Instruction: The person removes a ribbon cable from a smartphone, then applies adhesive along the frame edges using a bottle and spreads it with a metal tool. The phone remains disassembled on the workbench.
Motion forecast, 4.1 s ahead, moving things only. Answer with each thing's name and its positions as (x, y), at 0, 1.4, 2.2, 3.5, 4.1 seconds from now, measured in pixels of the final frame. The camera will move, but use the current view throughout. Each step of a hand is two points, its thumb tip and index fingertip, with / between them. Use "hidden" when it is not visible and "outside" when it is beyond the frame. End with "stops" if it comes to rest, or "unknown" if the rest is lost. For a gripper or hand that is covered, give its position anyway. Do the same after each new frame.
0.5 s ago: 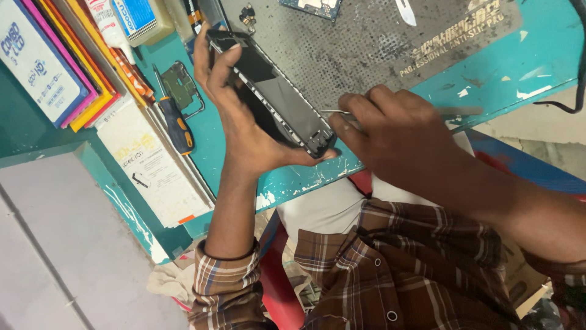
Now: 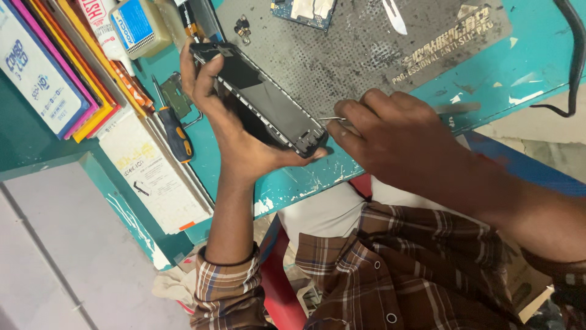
thin metal tool: (344, 118) (344, 117) (342, 114) (335, 105) (335, 108)
right hand: (356, 140)/(336, 121) (356, 141)/(334, 121) (349, 135)/(333, 116) (338, 122)/(327, 109) (341, 129)/(326, 112)

